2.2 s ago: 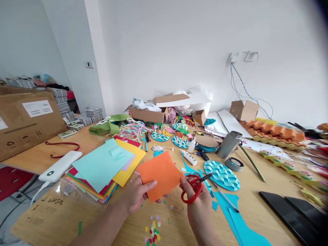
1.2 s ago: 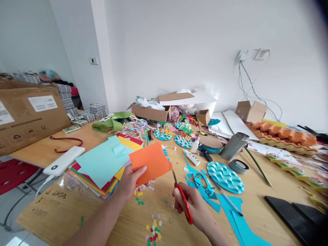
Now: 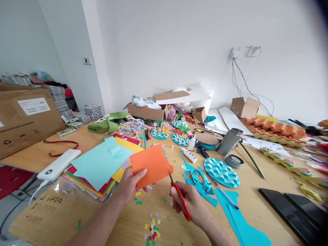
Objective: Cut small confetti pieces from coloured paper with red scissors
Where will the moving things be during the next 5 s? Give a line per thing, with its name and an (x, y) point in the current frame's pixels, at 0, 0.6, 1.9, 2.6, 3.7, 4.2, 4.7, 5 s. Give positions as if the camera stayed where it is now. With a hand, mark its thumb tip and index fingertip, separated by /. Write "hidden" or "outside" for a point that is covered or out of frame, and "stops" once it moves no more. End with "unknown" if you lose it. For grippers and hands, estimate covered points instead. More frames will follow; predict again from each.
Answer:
left hand: (149, 170)/(150, 167) (152, 173)/(151, 167) (151, 173)/(150, 167) (152, 174)/(152, 169) (153, 176)/(154, 172) stops

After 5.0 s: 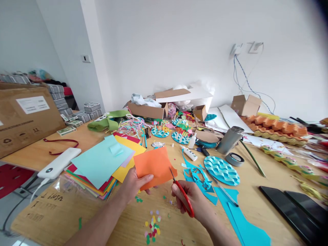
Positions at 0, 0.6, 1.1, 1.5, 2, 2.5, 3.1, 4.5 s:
orange paper sheet: (154, 168) (154, 168) (155, 171) (155, 170) (156, 173) (157, 174) (158, 176) (162, 183)
left hand: (154, 175)/(156, 169) (154, 176)/(155, 171) (155, 178)/(156, 173) (154, 176)/(156, 171) (157, 179)/(159, 174) (157, 180)/(160, 172) (158, 181)/(160, 171) (160, 189)/(164, 177)
right hand: (169, 183)/(174, 198) (169, 184)/(174, 198) (169, 183)/(174, 197) (169, 183)/(175, 197) (170, 182)/(175, 197) (170, 181)/(174, 196) (171, 179)/(175, 196) (175, 175)/(171, 192)

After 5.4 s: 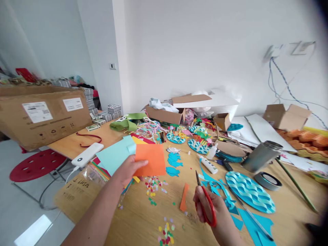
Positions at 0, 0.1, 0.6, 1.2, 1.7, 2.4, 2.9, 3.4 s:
red scissors: (204, 197) (205, 196) (222, 195) (224, 195) (224, 194) (218, 194) (219, 194) (210, 196)
orange paper sheet: (150, 160) (141, 155) (109, 160) (116, 158) stops
narrow orange paper strip: (184, 197) (184, 197) (184, 197) (186, 191) (186, 187) (186, 180) (187, 177) (177, 179)
left hand: (149, 162)/(151, 159) (142, 158)/(142, 155) (137, 157)/(134, 150) (183, 212)/(180, 210) unknown
right hand: (196, 186)/(194, 203) (197, 186)/(195, 203) (213, 181)/(210, 193) (218, 182)/(212, 192) (214, 180)/(210, 190) (204, 186)/(204, 192) (204, 185)/(205, 188) (195, 188)/(199, 190)

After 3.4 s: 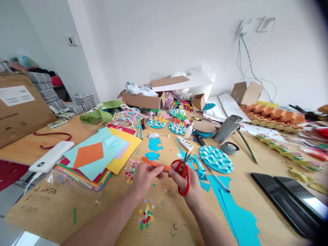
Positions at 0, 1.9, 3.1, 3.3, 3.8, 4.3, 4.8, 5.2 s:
red scissors: (182, 173) (180, 178) (184, 170) (188, 170) (173, 175) (162, 182) stops
narrow orange paper strip: (154, 164) (147, 161) (158, 164) (162, 158) (150, 165) (145, 161) stops
left hand: (163, 167)/(166, 169) (158, 164)/(159, 166) (134, 149)/(151, 153) (141, 153)/(155, 156) (160, 165)/(160, 168) (155, 162)/(156, 166) stops
right hand: (169, 169)/(174, 170) (163, 181)/(167, 172) (173, 163)/(174, 166) (176, 162)/(177, 165) (162, 168)/(166, 171) (154, 174)/(156, 186) stops

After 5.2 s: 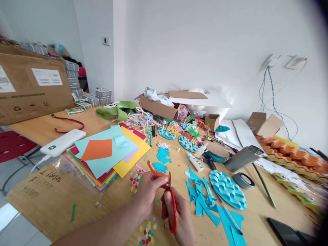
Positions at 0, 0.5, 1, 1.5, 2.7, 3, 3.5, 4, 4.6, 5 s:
narrow orange paper strip: (156, 172) (156, 171) (155, 170) (158, 170) (159, 170) (161, 169) (162, 171) (160, 168) (163, 168) (164, 168)

